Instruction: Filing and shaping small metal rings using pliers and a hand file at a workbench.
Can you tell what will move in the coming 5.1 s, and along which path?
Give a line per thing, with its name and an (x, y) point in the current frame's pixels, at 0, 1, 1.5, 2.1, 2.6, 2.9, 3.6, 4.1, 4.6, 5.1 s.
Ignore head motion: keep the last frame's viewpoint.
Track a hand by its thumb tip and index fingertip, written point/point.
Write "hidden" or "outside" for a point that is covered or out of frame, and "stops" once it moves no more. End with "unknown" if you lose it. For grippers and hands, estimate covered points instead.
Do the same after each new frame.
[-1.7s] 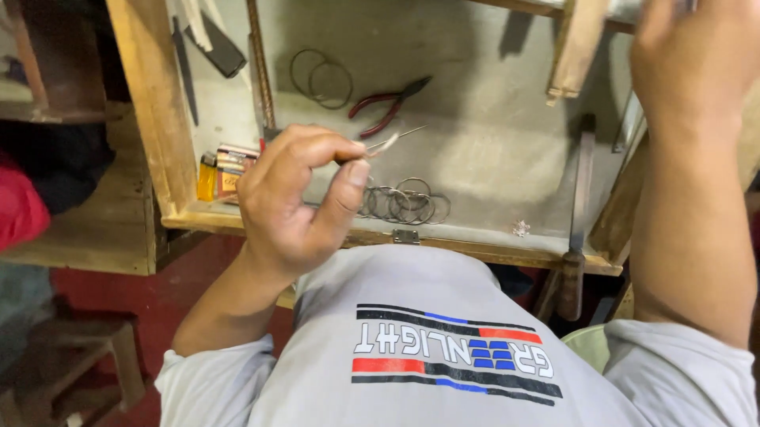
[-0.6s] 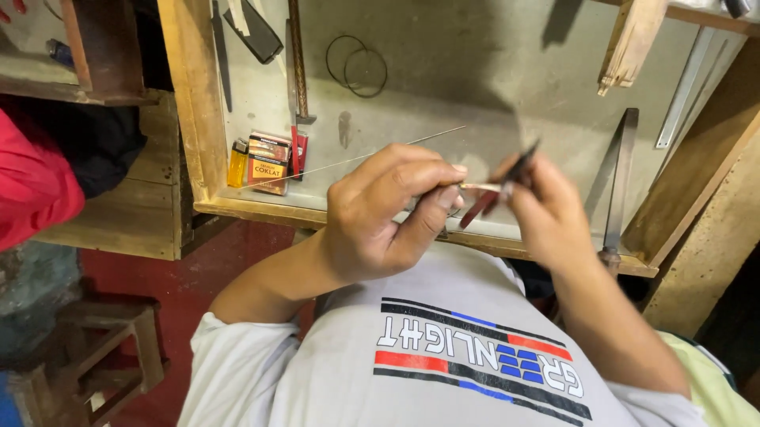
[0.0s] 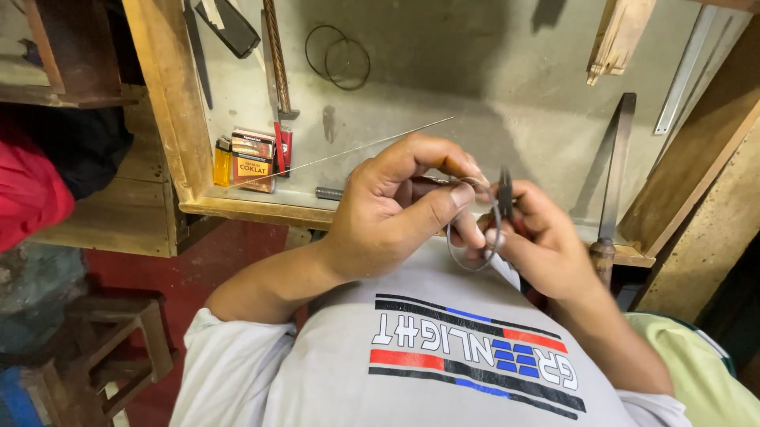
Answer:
red-handled pliers: (506, 208) (561, 241) (550, 237) (553, 242) (551, 247) (549, 241) (552, 240) (568, 239) (634, 230) (569, 187)
thin metal bangle: (474, 232) (501, 239) (497, 236) (491, 225) (491, 235) (491, 231) (491, 227) (500, 227) (524, 254) (470, 218)
left hand: (466, 195)/(467, 175) (492, 235)/(512, 211) (491, 231)/(512, 208) (493, 248)/(495, 238) (484, 258)/(492, 250) (482, 252)/(493, 244) (487, 249)/(496, 245) (490, 253)/(502, 243) (502, 237)/(514, 218) (492, 198)/(502, 192)
right hand: (490, 233)/(486, 200) (558, 272)/(525, 233) (557, 269)/(523, 230) (542, 272)/(524, 237) (550, 276)/(526, 240) (549, 269)/(526, 233) (550, 267)/(530, 229) (554, 261)/(534, 224) (570, 234)/(559, 206) (538, 198)/(518, 169)

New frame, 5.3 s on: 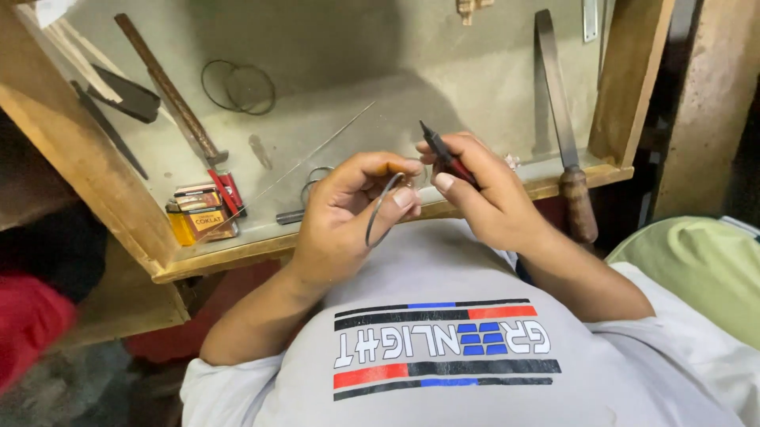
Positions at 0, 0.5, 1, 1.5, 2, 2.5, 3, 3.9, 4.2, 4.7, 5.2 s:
red-handled pliers: (449, 160) (452, 167) (467, 188) (469, 198) (474, 194) (497, 210) (485, 202) (479, 202) (481, 206) (479, 216) (484, 194)
thin metal bangle: (385, 210) (403, 217) (407, 223) (414, 252) (414, 252) (399, 279) (402, 293) (392, 302) (393, 304) (386, 306) (397, 263)
left hand: (408, 194)/(411, 174) (416, 197)/(411, 184) (413, 201)/(404, 193) (420, 234)/(400, 219) (425, 239)/(402, 221) (415, 238)/(392, 241) (418, 250)/(395, 257) (403, 255)/(379, 263) (407, 256)/(387, 265) (404, 262)/(379, 269) (383, 237)/(378, 232)
right hand: (444, 178)/(423, 147) (449, 184)/(430, 157) (469, 180)/(452, 166) (480, 168)/(459, 171) (467, 174)/(448, 168) (490, 207)/(475, 179) (491, 189)/(467, 187) (496, 190)/(456, 184) (484, 188)/(460, 186) (463, 233)/(457, 192) (464, 193)/(452, 181)

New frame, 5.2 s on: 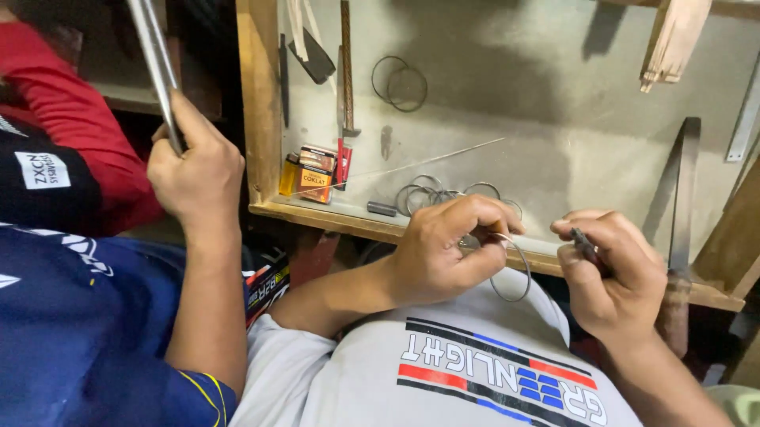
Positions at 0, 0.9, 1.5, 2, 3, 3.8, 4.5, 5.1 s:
red-handled pliers: (590, 250) (556, 259) (605, 250) (582, 272) (574, 271) (582, 269) (578, 270) (579, 263)
thin metal bangle: (507, 267) (515, 246) (533, 230) (537, 240) (524, 238) stops
left hand: (503, 243)/(504, 235) (510, 230)/(517, 227) (522, 244)/(509, 218) (526, 245)/(526, 224) (517, 239)/(519, 232) (518, 249)/(514, 221) (521, 246)/(528, 230) (517, 249)/(522, 237)
right hand: (572, 243)/(564, 230) (525, 291)/(533, 248) (556, 243)/(566, 229) (578, 281)/(552, 247) (579, 284)/(550, 247) (586, 276)/(558, 242) (582, 278)/(557, 244) (583, 269)/(558, 236)

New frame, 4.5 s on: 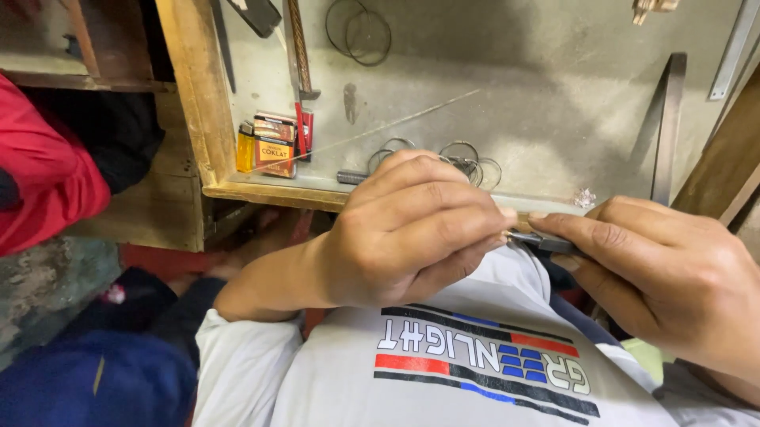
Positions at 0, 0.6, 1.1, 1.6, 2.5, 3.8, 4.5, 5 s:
red-handled pliers: (563, 246) (564, 238) (619, 215) (582, 193) (557, 183) (545, 173) (548, 169) (549, 168)
thin metal bangle: (503, 231) (502, 227) (517, 196) (466, 193) (386, 110) (338, 17) stops
left hand: (499, 233)/(506, 213) (494, 239)/(500, 222) (510, 224)/(510, 200) (475, 172)/(488, 139) (387, 111)/(395, 104) (408, 126)/(406, 123) (257, 112)/(256, 107) (395, 146)/(389, 141)
right hand: (567, 253)/(540, 218) (569, 245)/(540, 209) (572, 218)/(573, 178) (549, 207)/(548, 177) (540, 183)/(534, 162) (531, 178)/(526, 159) (534, 172)/(529, 155) (534, 172)/(530, 155)

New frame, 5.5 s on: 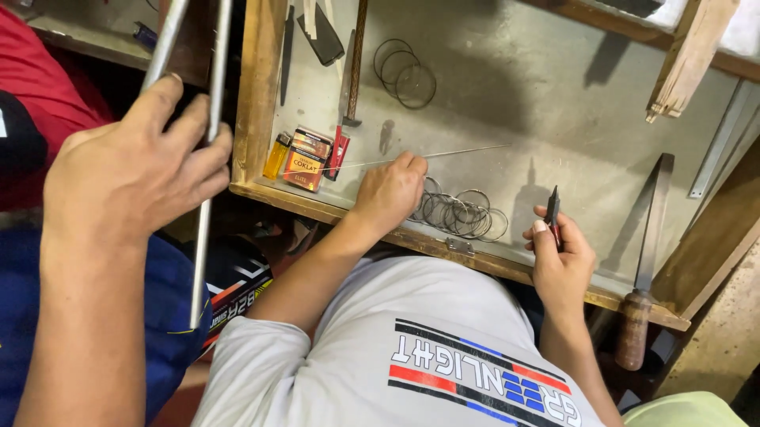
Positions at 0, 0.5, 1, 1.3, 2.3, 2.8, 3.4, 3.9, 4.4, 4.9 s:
red-handled pliers: (552, 221) (552, 223) (553, 226) (556, 226) (559, 227) (555, 228) (568, 234) stops
thin metal bangle: hidden (435, 192) (418, 162) (408, 158) (397, 189) (432, 250) (442, 243) (444, 247) (425, 232) (420, 191)
left hand: (419, 178)/(419, 177) (428, 177)/(423, 179) (413, 151)/(418, 141) (413, 145)/(411, 138) (411, 168)/(411, 158) (431, 231)/(436, 227) (436, 229)/(442, 223) (440, 227)/(445, 222) (417, 212)/(423, 203) (432, 178)/(424, 157)
right hand: (540, 225)/(538, 209) (540, 226)/(536, 210) (541, 228)/(539, 213) (543, 228)/(541, 214) (544, 229)/(541, 215) (543, 228)/(541, 215) (556, 230)/(554, 218) stops

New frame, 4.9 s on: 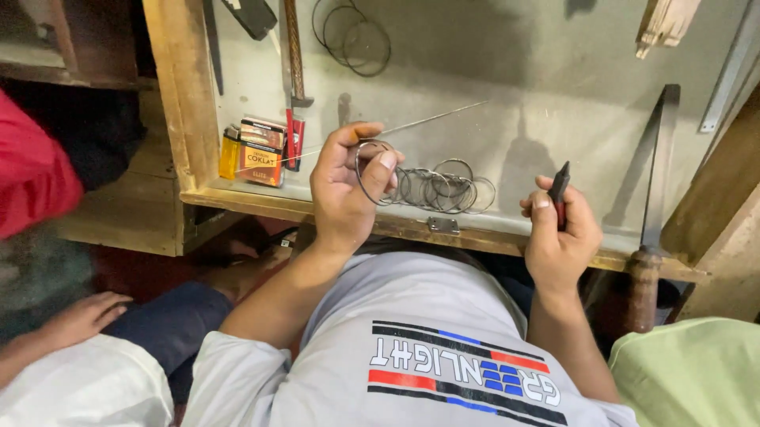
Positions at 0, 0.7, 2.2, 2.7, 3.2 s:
red-handled pliers: (558, 198) (531, 198) (537, 139) (516, 83) (517, 118)
thin metal bangle: (379, 172) (449, 108) (471, 133) (449, 105) (454, 85)
left hand: (390, 154)/(378, 130) (454, 85)/(465, 80) (487, 102)/(492, 83) (451, 76)/(448, 66) (448, 54)/(455, 47)
right hand: (542, 193)/(539, 181) (519, 199)/(516, 183) (515, 135)/(515, 119) (493, 88)/(496, 79) (499, 114)/(502, 108)

